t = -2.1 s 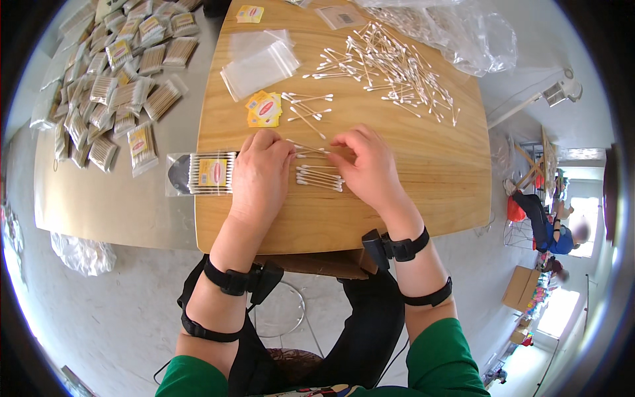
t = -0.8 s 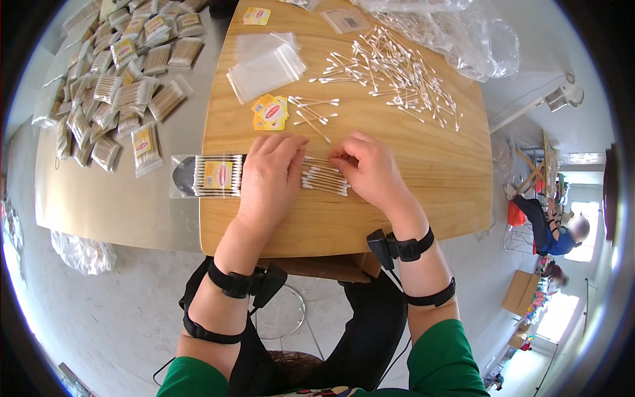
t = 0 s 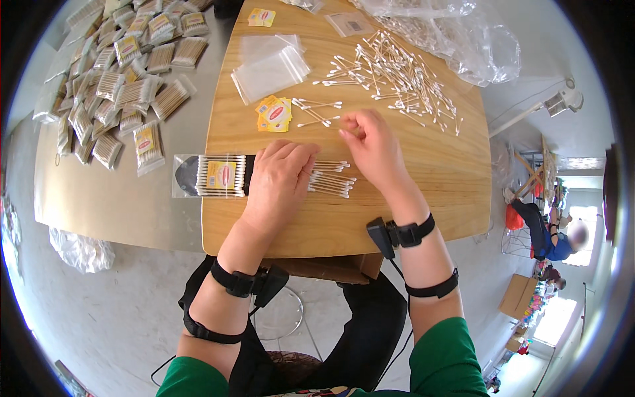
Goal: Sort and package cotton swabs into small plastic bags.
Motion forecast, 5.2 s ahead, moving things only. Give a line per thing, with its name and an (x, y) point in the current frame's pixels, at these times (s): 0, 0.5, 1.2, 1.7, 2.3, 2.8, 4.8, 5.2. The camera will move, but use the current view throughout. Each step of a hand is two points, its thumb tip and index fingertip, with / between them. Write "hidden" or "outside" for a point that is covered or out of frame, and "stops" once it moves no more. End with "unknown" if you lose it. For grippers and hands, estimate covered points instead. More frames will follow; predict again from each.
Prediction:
left hand: (309, 155)/(313, 148) (299, 146)/(302, 138) (305, 152)/(309, 145) (312, 159)/(316, 151) (311, 158)/(312, 134) (313, 159)/(315, 146) (312, 158)/(314, 138) (315, 160)/(318, 140)
right hand: (338, 136)/(340, 129) (344, 153)/(348, 149) (352, 148)/(355, 142) (333, 117)/(334, 108) (335, 136)/(339, 133) (349, 96)/(350, 92) (343, 92)/(347, 89) (358, 88)/(364, 81)

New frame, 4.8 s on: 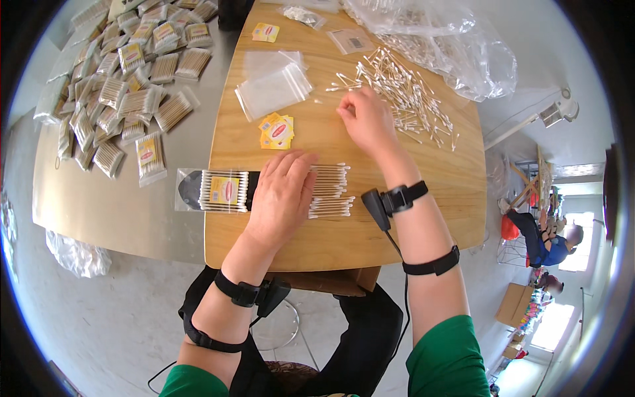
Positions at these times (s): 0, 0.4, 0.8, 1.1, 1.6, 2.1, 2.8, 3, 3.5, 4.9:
row of cotton swabs: (329, 191) (330, 190) (330, 196) (328, 197) (328, 198) (325, 193) (325, 193) (325, 193) (325, 193) (325, 204)
cotton swab: hidden hidden hidden (313, 143) (313, 157) (315, 160) (317, 161) hidden hidden hidden
left hand: (311, 174)/(313, 156) (314, 177)/(317, 157) (315, 179)/(318, 165) (303, 170)/(308, 149) (301, 172)/(303, 143) (296, 171)/(304, 146) (293, 162)/(298, 145) (292, 162)/(295, 148) (284, 167)/(295, 147) (295, 169)/(298, 147)
right hand: (341, 109)/(345, 106) (356, 105)/(361, 98) (353, 127)/(360, 126) (340, 157)/(344, 155) (340, 161)/(341, 158) (325, 140)/(324, 138) (342, 149)/(344, 148) (354, 191)/(356, 188) (350, 240)/(353, 237) (374, 195)/(372, 170)

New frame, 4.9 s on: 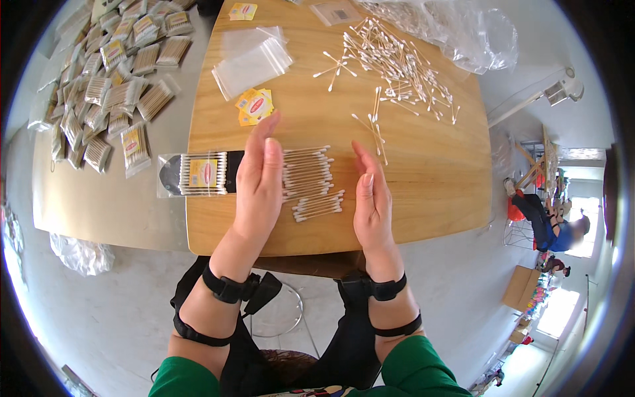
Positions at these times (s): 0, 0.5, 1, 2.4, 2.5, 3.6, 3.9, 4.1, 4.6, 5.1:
right hand: (363, 171)/(362, 144) (362, 170)/(344, 137) (359, 155)/(344, 124) (385, 178)/(350, 144) (388, 179)/(356, 143) (334, 204)/(330, 195) (335, 205)/(331, 195) (344, 202)/(341, 191) (350, 195)/(348, 187) (341, 216)/(338, 214)

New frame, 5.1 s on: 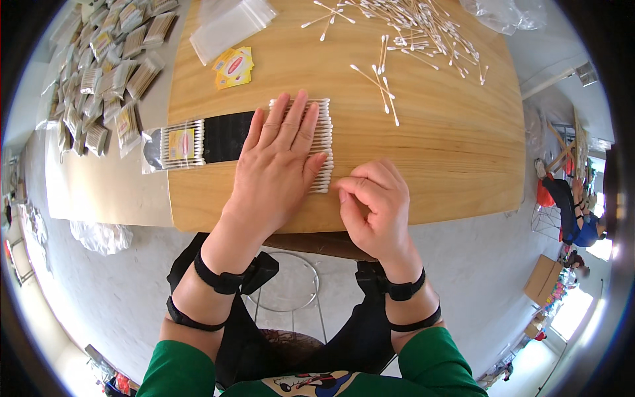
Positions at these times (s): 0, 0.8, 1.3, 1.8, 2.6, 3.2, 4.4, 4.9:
right hand: (345, 189)/(341, 185) (344, 186)/(339, 183) (335, 194)/(335, 194) (340, 218)/(346, 218) (342, 202)/(332, 188) (344, 191)/(336, 176) (347, 172)/(338, 156) (349, 165)/(339, 147)

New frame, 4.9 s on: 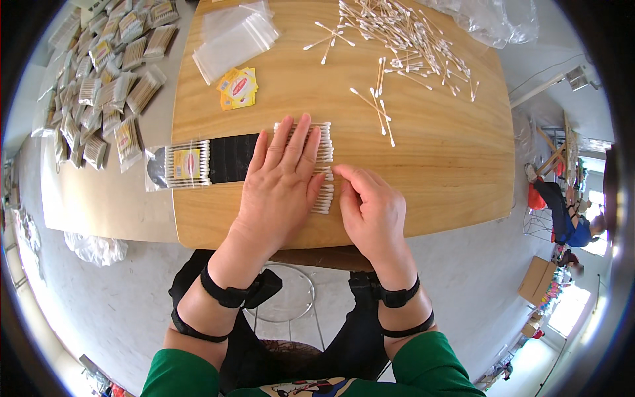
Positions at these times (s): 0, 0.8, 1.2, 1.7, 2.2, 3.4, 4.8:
small bunch of cotton swabs: hidden hidden (314, 136) (319, 135) (318, 134) (312, 128) (304, 76)
right hand: (348, 183)/(338, 166) (345, 172)/(338, 156) (333, 146)/(324, 115) (334, 139)/(324, 114) (331, 149)/(326, 113) (331, 146)/(322, 109) (320, 193)/(327, 151)

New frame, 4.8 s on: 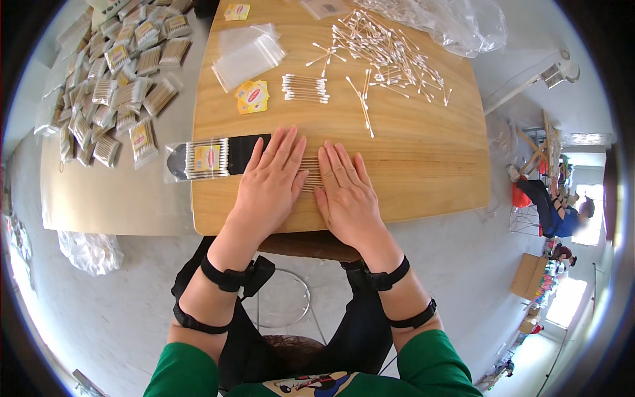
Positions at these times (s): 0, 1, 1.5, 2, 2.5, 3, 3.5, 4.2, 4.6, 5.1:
row of cotton swabs: (311, 173) (273, 154) (275, 153) (275, 155) (275, 155) (276, 156) (276, 155) (273, 152) (263, 152) (253, 154)
left hand: (303, 170)/(303, 139) (264, 155)/(257, 120) stops
right hand: (319, 187)/(324, 151) (295, 161)/(293, 128) (319, 173)/(301, 167) (318, 171)/(301, 162) (318, 168)/(301, 153) (317, 166)/(299, 145) (295, 170)/(295, 128) (290, 168)/(292, 130) (282, 167)/(279, 129) (269, 165)/(262, 129)

